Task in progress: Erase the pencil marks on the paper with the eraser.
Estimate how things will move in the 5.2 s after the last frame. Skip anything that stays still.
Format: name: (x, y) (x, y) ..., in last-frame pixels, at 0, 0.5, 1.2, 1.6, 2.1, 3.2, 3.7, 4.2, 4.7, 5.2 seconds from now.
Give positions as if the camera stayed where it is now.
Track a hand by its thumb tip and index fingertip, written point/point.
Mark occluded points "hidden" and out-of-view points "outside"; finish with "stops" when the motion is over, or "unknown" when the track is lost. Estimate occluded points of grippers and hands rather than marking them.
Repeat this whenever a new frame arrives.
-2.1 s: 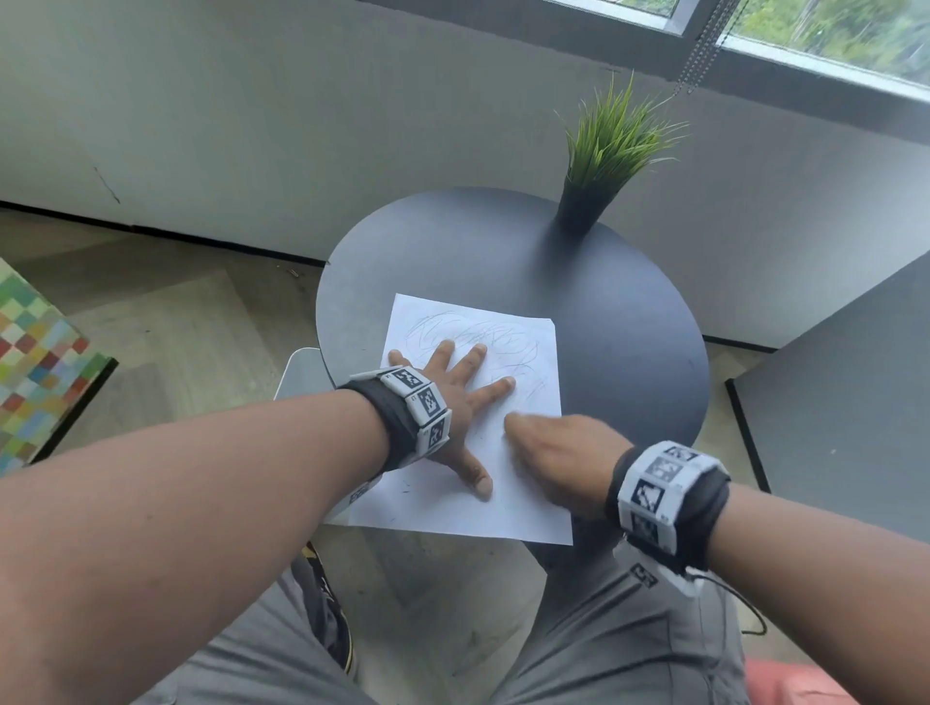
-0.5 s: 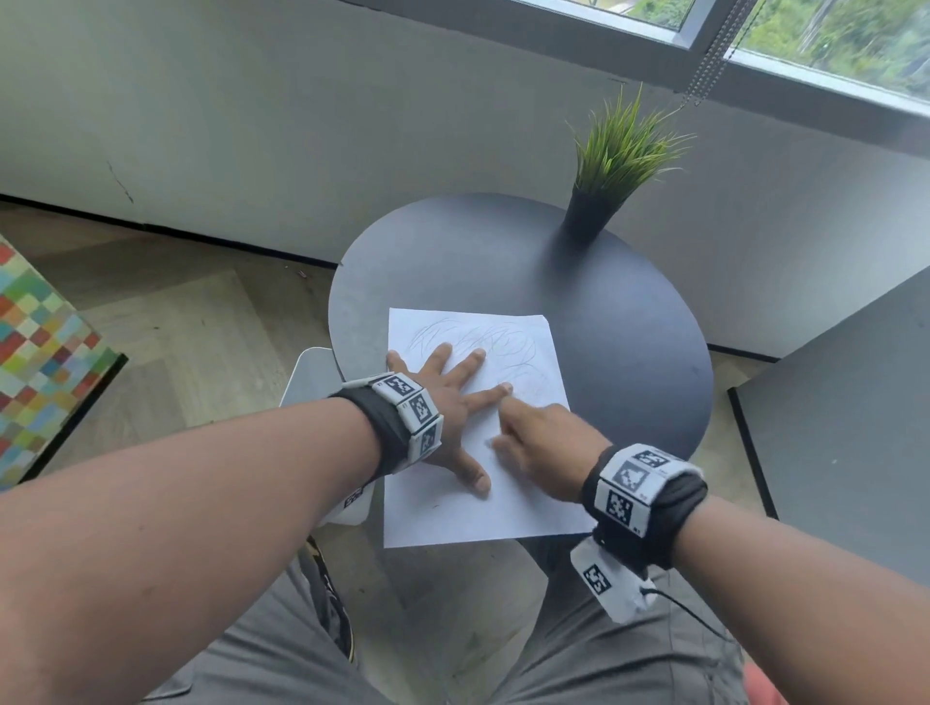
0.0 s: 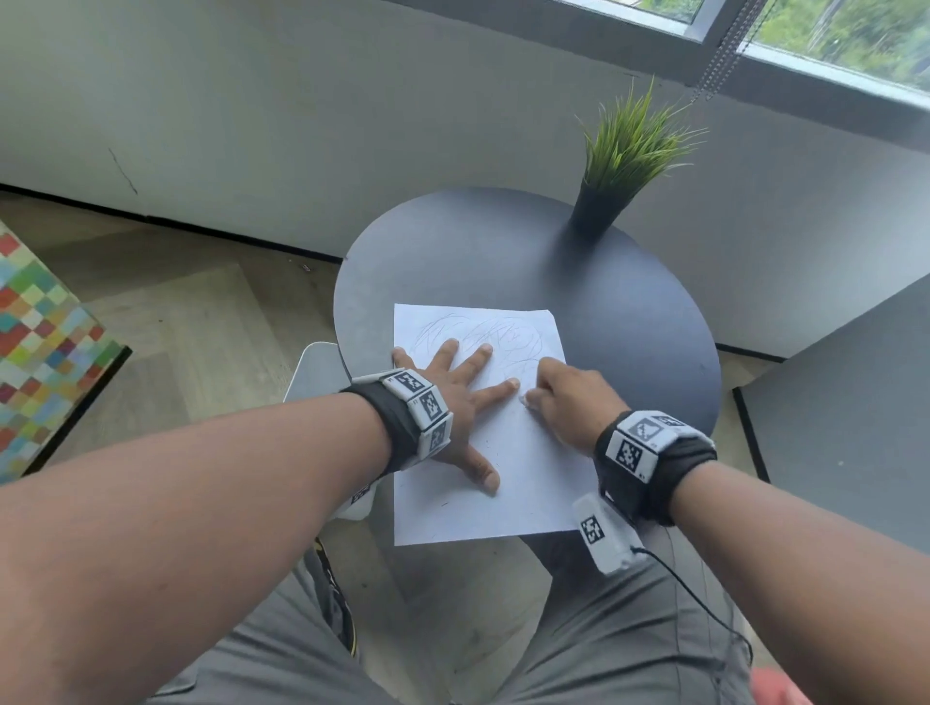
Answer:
white paper sheet with pencil scribbles: (488, 416) (491, 415) (491, 416) (495, 411) (499, 410) (521, 409) stops
small white eraser: (523, 400) (530, 405) (540, 413) (542, 439) (553, 438) (496, 448) (521, 393) (474, 426) (507, 385) hidden
left hand: (503, 489)/(515, 376) (506, 488)/(518, 375) (506, 490)/(520, 376) (509, 479)/(515, 379) (527, 491)/(545, 388) (490, 476)/(482, 365) stops
right hand: (525, 398)/(544, 400) (513, 413)/(524, 410) (543, 408)/(567, 415) (550, 434)/(574, 436) (555, 435)/(578, 437) (504, 441)/(517, 441) (522, 389)/(537, 393) (484, 423)/(495, 419) (508, 385)/(523, 385) (497, 384)/(511, 384)

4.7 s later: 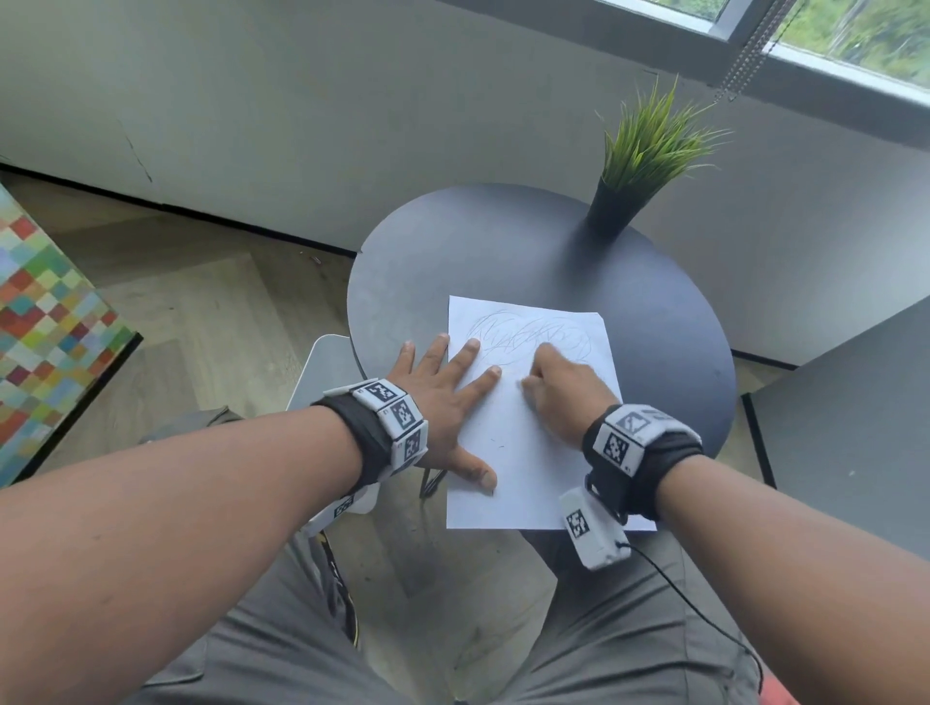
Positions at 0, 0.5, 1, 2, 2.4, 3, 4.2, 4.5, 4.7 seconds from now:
white paper sheet with pencil scribbles: (536, 410) (538, 411) (540, 411) (560, 426) (563, 431) (562, 443) stops
small white eraser: (520, 384) hidden hidden (502, 406) (512, 407) (499, 385) (490, 432) (505, 412) (515, 398)
left hand: (500, 480)/(496, 364) (502, 481)/(498, 364) (502, 481)/(499, 364) (498, 479)/(486, 365) (507, 463)/(494, 358) (498, 477)/(500, 360) (501, 479)/(503, 361) stops
right hand: (521, 384)/(536, 385) (510, 382)/(524, 383) (486, 428)/(495, 423) (503, 400)/(521, 401) (513, 402)/(532, 404) (505, 383)/(516, 381) (499, 425)/(520, 424) (490, 437)/(506, 433) (517, 396)/(528, 392)

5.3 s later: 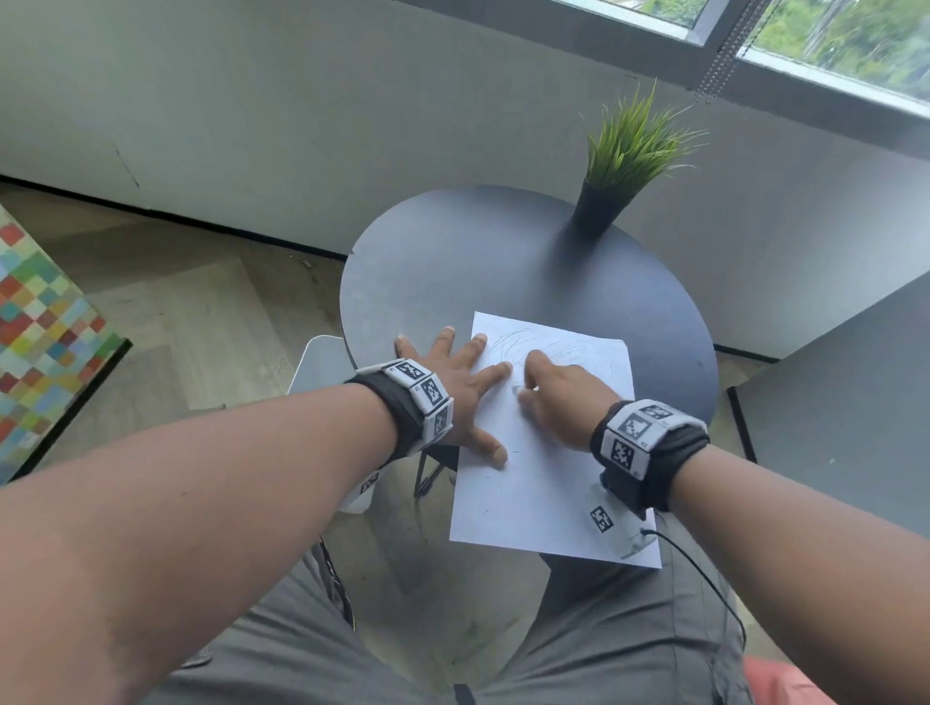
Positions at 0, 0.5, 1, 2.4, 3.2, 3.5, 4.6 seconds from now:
white paper sheet with pencil scribbles: (552, 432) (552, 433) (551, 432) (535, 435) (529, 435) (530, 434) (515, 436)
small white eraser: (517, 391) hidden hidden (518, 404) (542, 392) (543, 395) (530, 407)
left hand: (515, 459)/(508, 363) (513, 461)/(510, 361) (511, 462)/(511, 361) (505, 478)/(519, 371) (504, 479)/(527, 371) (503, 478)/(528, 371) (512, 480)/(518, 381)
right hand: (519, 390)/(534, 385) (516, 390)/(525, 385) (498, 413)/(504, 404) (522, 410)/(529, 399) (539, 393)/(550, 394) (541, 396)/(553, 396) (528, 404)/(545, 404)

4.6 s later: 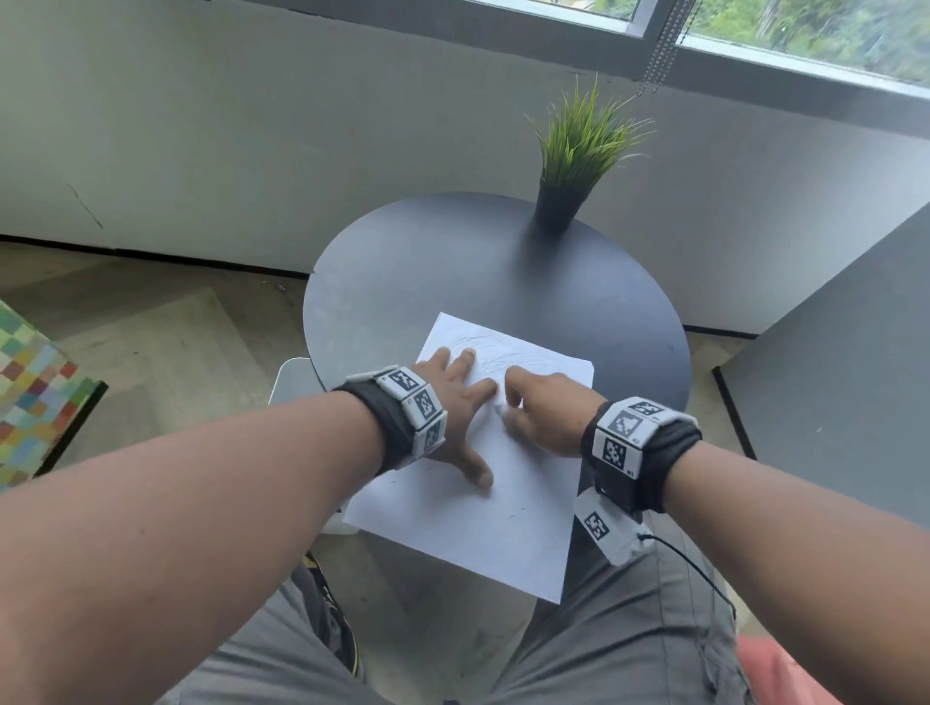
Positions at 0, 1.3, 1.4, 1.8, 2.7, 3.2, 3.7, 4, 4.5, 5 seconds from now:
small white eraser: (501, 410) (486, 427) (499, 415) (498, 419) (496, 429) (519, 403) (523, 414) (527, 414) (527, 409) (526, 404)
left hand: (489, 485)/(489, 384) (483, 484)/(496, 372) (485, 484)/(497, 372) (483, 483)/(499, 373) (487, 484)/(509, 374) (487, 488)/(511, 375) (486, 489)/(514, 376) stops
right hand: (499, 406)/(517, 404) (492, 424)/(505, 420) (501, 413)/(516, 412) (501, 405)/(510, 397) (505, 424)/(519, 420) (519, 404)/(530, 402) (522, 412)/(538, 412) (529, 413)/(542, 410) (504, 427)/(508, 418) (530, 405)/(544, 407)

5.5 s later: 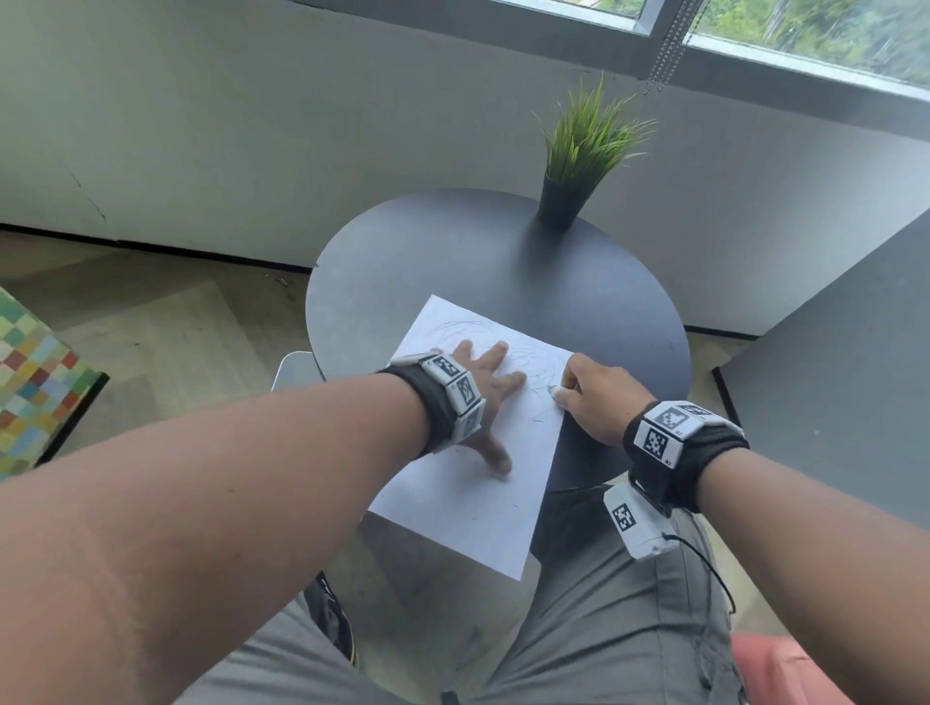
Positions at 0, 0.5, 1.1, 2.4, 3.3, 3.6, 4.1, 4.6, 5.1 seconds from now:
small white eraser: (554, 391) (529, 397) (528, 394) (521, 408) (543, 410) (534, 418) (555, 402) (531, 435) (545, 401)
left hand: (510, 475)/(516, 372) (505, 479)/(513, 372) (508, 481)/(518, 373) (509, 481)/(525, 371) (511, 485)/(530, 371) (512, 485)/(531, 370) (513, 489)/(529, 371) (515, 496)/(528, 371) (507, 487)/(521, 375)
right hand: (555, 388)/(570, 392) (528, 399)/(536, 398) (532, 395)/(543, 395) (519, 409)/(519, 401) (544, 409)/(557, 412) (538, 420)/(545, 420) (558, 403)/(569, 404) (565, 418)/(564, 415) (542, 407)/(547, 400)

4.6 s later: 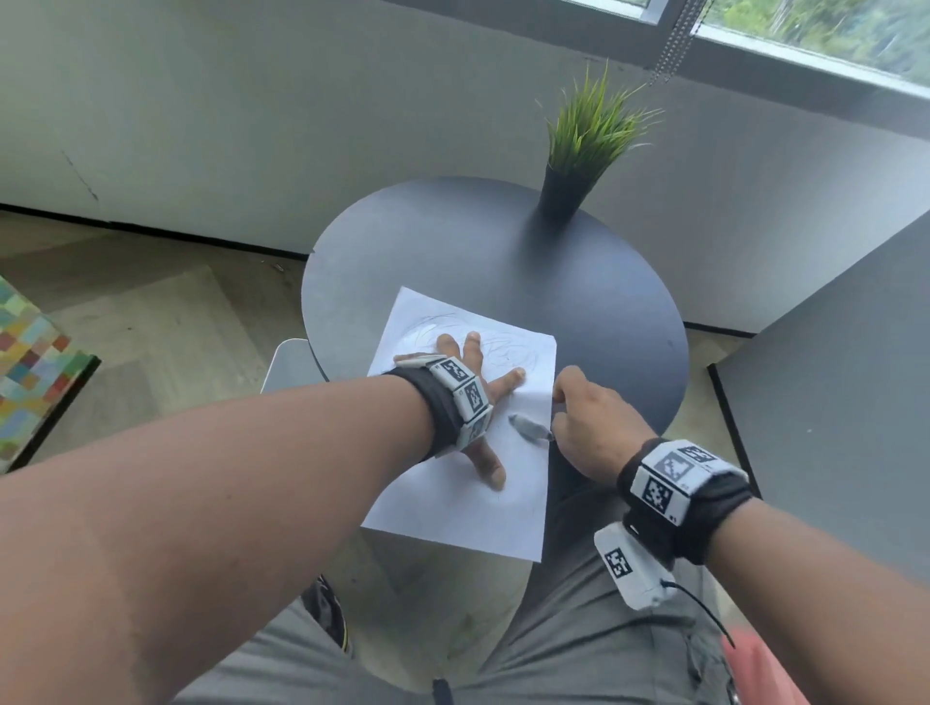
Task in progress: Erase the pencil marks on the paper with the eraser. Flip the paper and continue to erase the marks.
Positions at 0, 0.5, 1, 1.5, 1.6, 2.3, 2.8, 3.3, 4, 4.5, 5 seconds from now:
white paper sheet with pencil scribbles: (458, 414) (460, 417) (453, 410) (453, 409) (453, 410) (451, 412) (412, 405) (480, 286) (490, 202) (458, 330) (461, 370)
small white eraser: (529, 427) (544, 393) (537, 393) (530, 392) (536, 389) (578, 374) (580, 354) (580, 354) (580, 354) (576, 350) (570, 336)
left hand: (511, 488)/(527, 363) (504, 479)/(519, 367) (518, 467)/(528, 359) (519, 466)/(528, 356) (520, 468)/(529, 357) (512, 429)/(494, 353) (345, 362)/(304, 378) (393, 278)/(401, 271) (404, 248)/(405, 255) (393, 354)/(378, 365) (430, 402)/(425, 348)
right hand: (563, 411)/(562, 408) (540, 400)/(545, 392) (526, 422)/(532, 415) (536, 397)/(546, 394) (527, 425)/(532, 420) (584, 378)/(583, 369) (495, 424)/(477, 391) (564, 272)/(580, 271) (584, 188)/(586, 219) (565, 349)/(567, 340) (565, 329)/(580, 332)

